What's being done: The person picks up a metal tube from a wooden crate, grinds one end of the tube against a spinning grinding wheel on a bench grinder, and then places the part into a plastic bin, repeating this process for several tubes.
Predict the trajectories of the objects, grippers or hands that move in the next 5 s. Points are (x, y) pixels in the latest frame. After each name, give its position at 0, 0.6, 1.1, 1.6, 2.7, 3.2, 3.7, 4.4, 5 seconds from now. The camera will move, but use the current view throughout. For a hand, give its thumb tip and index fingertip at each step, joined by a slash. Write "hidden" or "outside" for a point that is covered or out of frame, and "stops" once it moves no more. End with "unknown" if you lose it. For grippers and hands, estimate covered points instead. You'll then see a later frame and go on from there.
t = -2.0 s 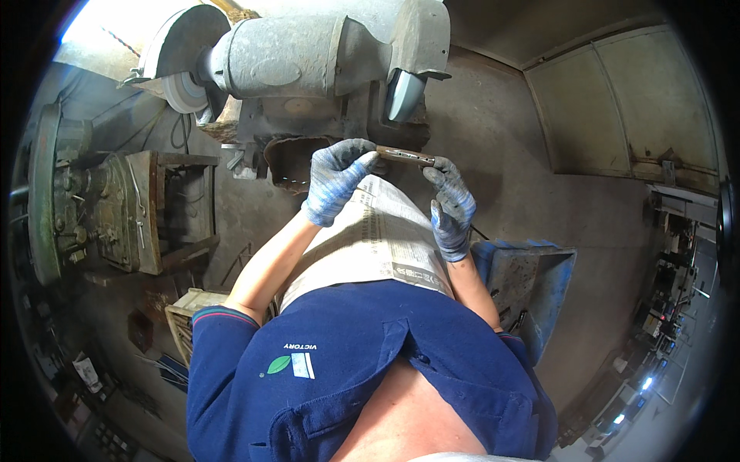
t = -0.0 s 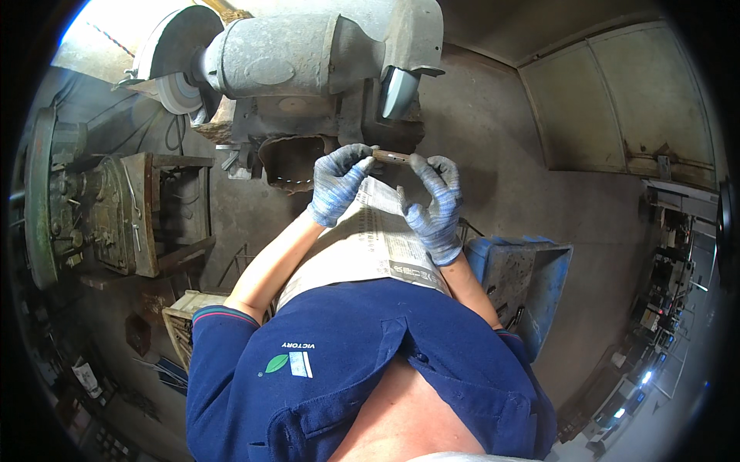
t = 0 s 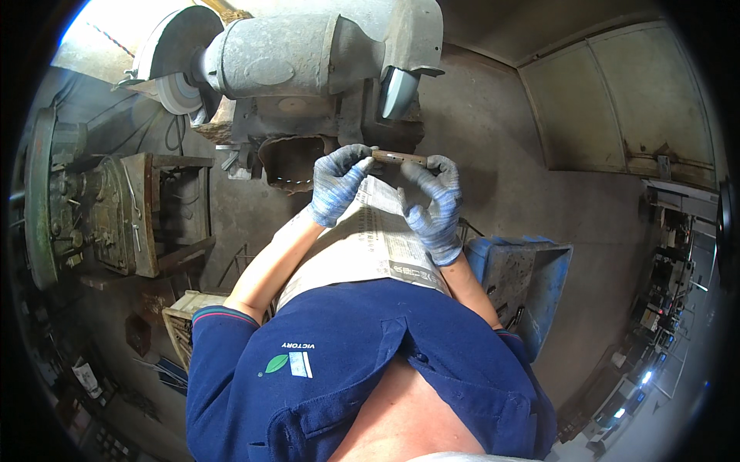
rusty perforated metal tube: (399, 158) (396, 157) (398, 155) (397, 152) (399, 128) (379, 125) (381, 125) (414, 198) (509, 287)
left hand: (370, 161)/(373, 153) (369, 155)/(373, 151) (368, 156)/(370, 149) (372, 150)/(373, 149) (380, 128)/(382, 126) (361, 124)/(364, 123) (364, 123)/(367, 124) (386, 193)/(392, 179) (311, 177)/(312, 171)
right hand: (394, 195)/(410, 166) (398, 193)/(410, 173) (408, 187)/(415, 169) (412, 179)/(415, 165) (418, 147)/(416, 137) (403, 143)/(397, 135) (404, 140)/(398, 134) (405, 253)/(430, 217) (488, 300)/(505, 298)

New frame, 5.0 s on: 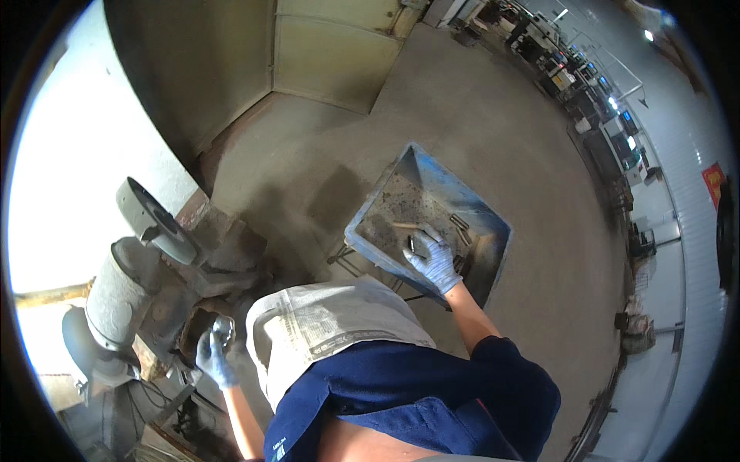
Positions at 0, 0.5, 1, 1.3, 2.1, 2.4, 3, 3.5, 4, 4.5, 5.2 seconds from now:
rusty perforated metal tube: hidden hidden hidden hidden (232, 455) (229, 364) (242, 315) (223, 289) (219, 266) (213, 251) (204, 260)
left hand: (213, 334)/(211, 330) (214, 395)/(213, 394) outside outside outside/(216, 455) (212, 354)/(209, 331) (208, 315)/(218, 304) (220, 306)/(212, 299) (211, 281)/(210, 277) (205, 269)/(204, 264) (199, 273)/(198, 271)
right hand: (406, 252)/(417, 233) (294, 260)/(285, 256) (261, 279)/(254, 280) (268, 286)/(261, 286) (240, 363)/(229, 370) (247, 360)/(232, 359) (250, 288)/(247, 300) (243, 257)/(241, 274) (239, 260)/(232, 257) (234, 243)/(227, 243) (218, 245)/(215, 250)

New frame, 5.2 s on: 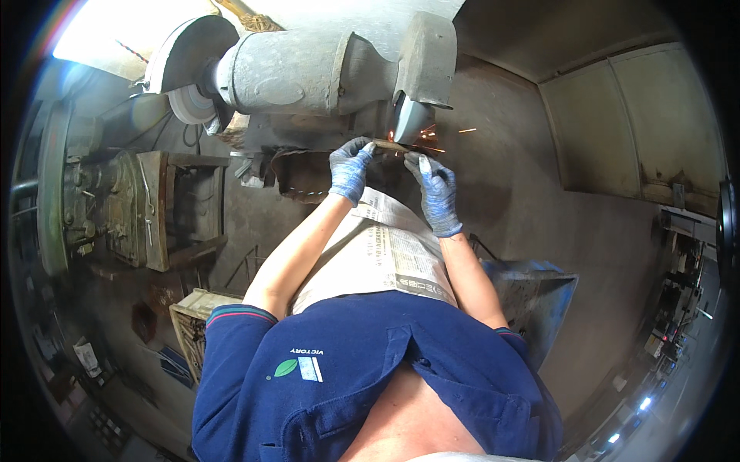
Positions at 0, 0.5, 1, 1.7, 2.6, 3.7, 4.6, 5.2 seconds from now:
rusty perforated metal tube: (392, 147) (395, 147) (393, 144) (401, 180) (404, 166) (387, 144) (387, 156) (437, 241)
left hand: (372, 145)/(374, 143) (374, 147)/(376, 146) (375, 140)/(376, 140) (371, 182)/(375, 172) (379, 165)/(381, 160) (369, 141)/(373, 141) (363, 158)/(365, 154) (409, 228)/(415, 217)
right hand: (422, 161)/(411, 156) (428, 157)/(414, 156) (426, 154)/(411, 155) (423, 221)/(427, 195) (427, 204)/(424, 180) (417, 161)/(407, 155) (414, 183)/(407, 169) (422, 290)/(445, 266)

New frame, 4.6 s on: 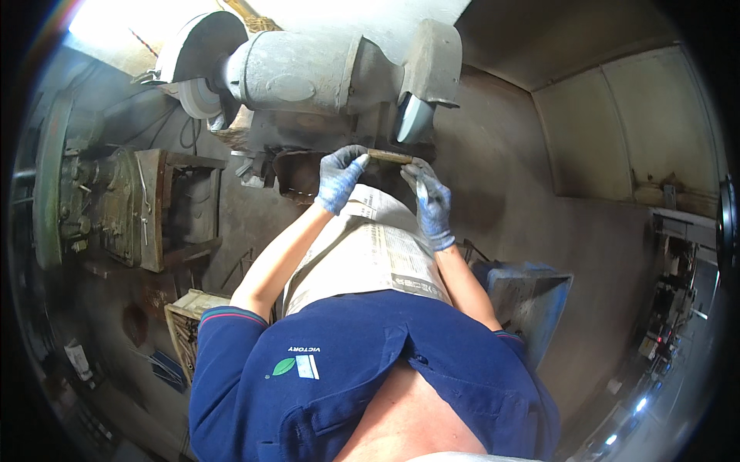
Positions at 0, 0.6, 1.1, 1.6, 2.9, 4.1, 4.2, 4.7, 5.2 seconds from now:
rusty perforated metal tube: (390, 156) (442, 235) (504, 330) hidden hidden hidden hidden hidden hidden
rusty perforated metal tube: hidden hidden hidden hidden hidden (372, 206) (375, 202) (395, 186) (406, 160)
left hand: (366, 158)/(368, 154) (414, 224)/(420, 214) (338, 199)/(339, 192) (234, 226)/(234, 223) (190, 335)/(187, 333) (348, 216)/(344, 217) (351, 210)/(347, 211) (369, 188)/(371, 175) (381, 160)/(385, 155)
right hand: (417, 182)/(409, 169) (429, 283)/(450, 259) (497, 331)/(503, 331) (452, 257)/(459, 244) (422, 220)/(419, 215) (389, 224)/(389, 212) (407, 223)/(395, 211) (415, 212)/(413, 199) (425, 183)/(421, 173)

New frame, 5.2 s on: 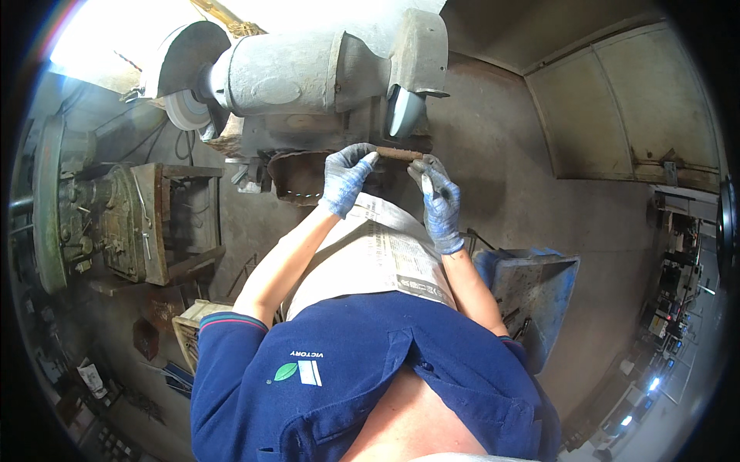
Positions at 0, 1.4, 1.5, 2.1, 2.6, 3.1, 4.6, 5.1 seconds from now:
rusty perforated metal tube: (400, 154) (407, 146) (407, 146) (382, 153) (395, 174) (405, 147) (392, 173) (398, 153)
left hand: (375, 156)/(378, 151) (385, 140)/(390, 141) (385, 140)/(389, 141) (356, 153)/(359, 149) (366, 174)/(370, 164) (384, 148)/(386, 145) (363, 155)/(364, 163) (374, 155)/(377, 152)
right hand: (421, 177)/(416, 166) (430, 154)/(420, 156) (429, 154)/(420, 157) (406, 178)/(400, 164) (409, 228)/(417, 191) (428, 168)/(423, 157) (398, 222)/(408, 188) (420, 181)/(416, 165)

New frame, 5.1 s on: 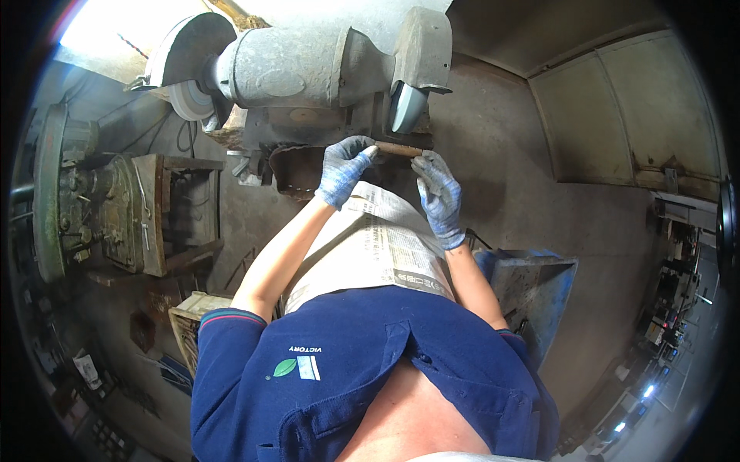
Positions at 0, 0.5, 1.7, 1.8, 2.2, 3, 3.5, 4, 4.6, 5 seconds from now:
rusty perforated metal tube: (399, 149) (397, 138) (385, 152) (395, 169) (442, 226) hidden hidden hidden hidden hidden
rusty perforated metal tube: hidden hidden hidden hidden hidden hidden hidden hidden (190, 355) (311, 210)
left hand: (375, 150)/(378, 147) (380, 138)/(383, 137) (359, 155)/(361, 151) (367, 171)/(370, 163) (401, 214)/(407, 200) (243, 246)/(243, 244) (207, 355)/(199, 353) (208, 356)/(202, 354) (194, 346)/(191, 343) (296, 221)/(297, 206)
right hand: (420, 178)/(417, 161) (418, 156)/(416, 148) (402, 183)/(401, 164) (405, 206)/(412, 182) (433, 273)/(458, 246) (509, 218)/(507, 208) (413, 201)/(405, 185) (414, 207)/(407, 197) (408, 221)/(401, 209) (341, 243)/(333, 215)

